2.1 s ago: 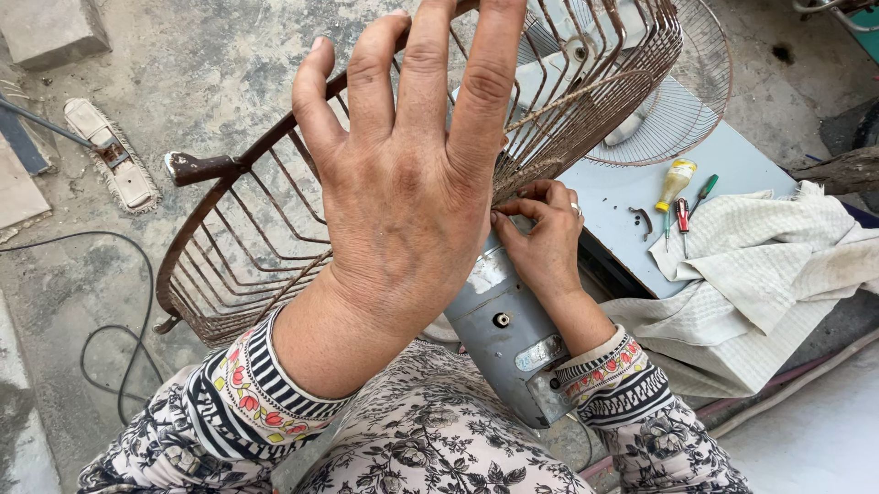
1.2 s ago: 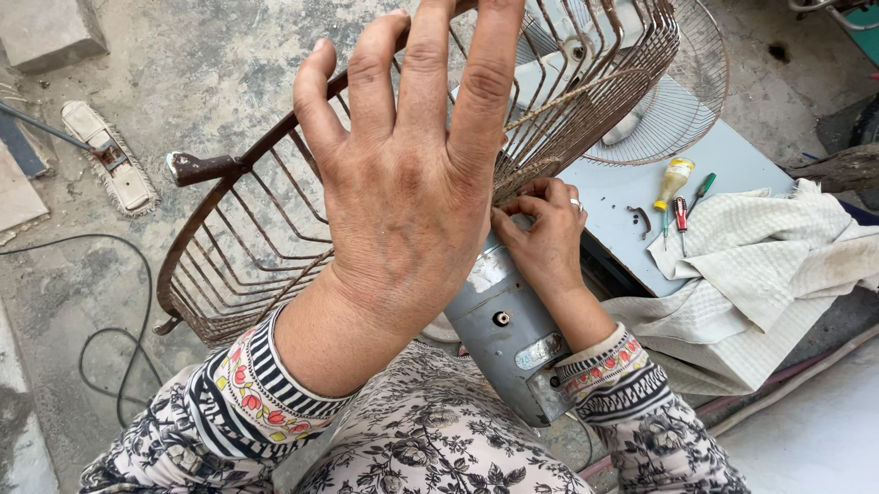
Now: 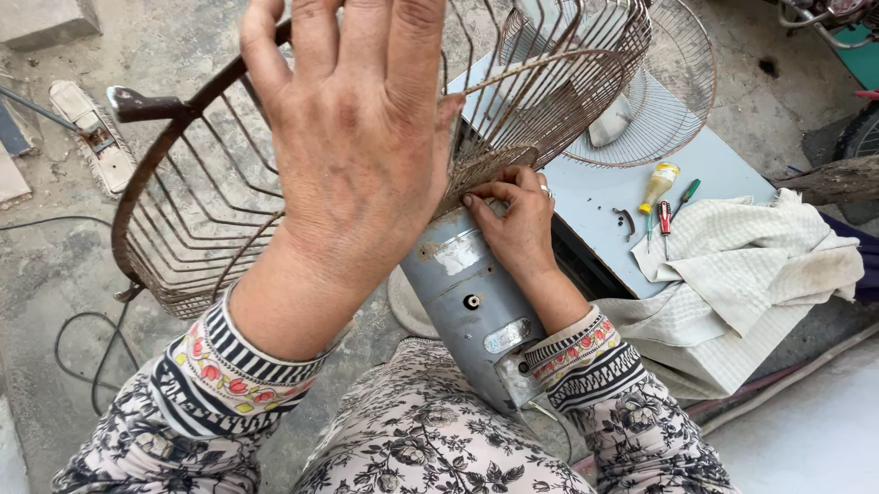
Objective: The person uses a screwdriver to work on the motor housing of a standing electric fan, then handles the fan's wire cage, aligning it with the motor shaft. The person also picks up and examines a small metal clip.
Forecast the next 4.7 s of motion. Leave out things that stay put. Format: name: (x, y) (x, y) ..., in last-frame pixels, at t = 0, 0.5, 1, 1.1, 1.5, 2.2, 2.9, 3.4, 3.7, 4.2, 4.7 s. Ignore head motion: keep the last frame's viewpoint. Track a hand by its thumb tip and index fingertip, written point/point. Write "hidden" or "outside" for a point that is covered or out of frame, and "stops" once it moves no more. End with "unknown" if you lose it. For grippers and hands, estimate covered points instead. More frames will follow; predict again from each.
red and black screwdriver with white cap: (665, 221) (665, 221) (665, 221) (665, 221) (665, 221) (665, 221) (665, 221) (666, 213) (698, 203) (797, 110) (764, 82)
rusty rear wire fan cage: (385, 144) (407, 150) (360, 139) (339, 129) (321, 161) stops
left hand: (423, 110)/outside (427, 91)/outside (389, 97)/(418, 7) (404, 129)/(419, 19) (585, 207)/(617, 89) (822, 207)/(863, 131) (767, 184)/(790, 133) (709, 186)/(720, 146) (718, 181)/(730, 139) (784, 126)/(806, 59) (690, 142)/(686, 70)
right hand: (468, 201)/(476, 195) (468, 201)/(477, 197) (551, 203)/(565, 193) (595, 210)/(617, 195) (658, 216)/(680, 202) (837, 217)/(876, 192) (743, 215)/(755, 204) (657, 217)/(673, 215) (688, 209)/(701, 203) (776, 123)/(804, 97) (735, 105)/(774, 57)

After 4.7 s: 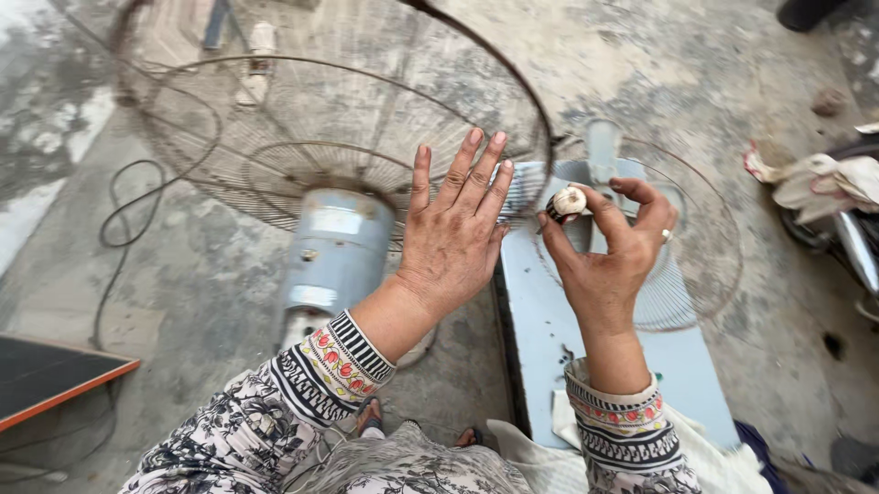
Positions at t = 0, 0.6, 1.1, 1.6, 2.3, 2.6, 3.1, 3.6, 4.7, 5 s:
red and black screwdriver with white cap: (563, 207) (355, 155) (370, 150) (371, 155) (385, 154) (383, 148) (382, 148) (380, 146) (372, 140) (380, 148)
rusty rear wire fan cage: (336, 123) (402, 120) (400, 130) (407, 138) (404, 138) (403, 137) (400, 136) (398, 136) stops
left hand: (504, 229)/(508, 162) (298, 86)/outside (348, 57)/outside (352, 65)/(328, 9) (345, 61)/(322, 1) unknown
right hand: (547, 219)/(578, 192) (358, 167)/(376, 125) (382, 166)/(378, 116) (383, 170)/(388, 128) (392, 165)/(409, 126) (385, 155)/(409, 126) (386, 154)/(407, 115) (396, 153)/(407, 110) (379, 154)/(397, 110) (379, 148)/(417, 131)

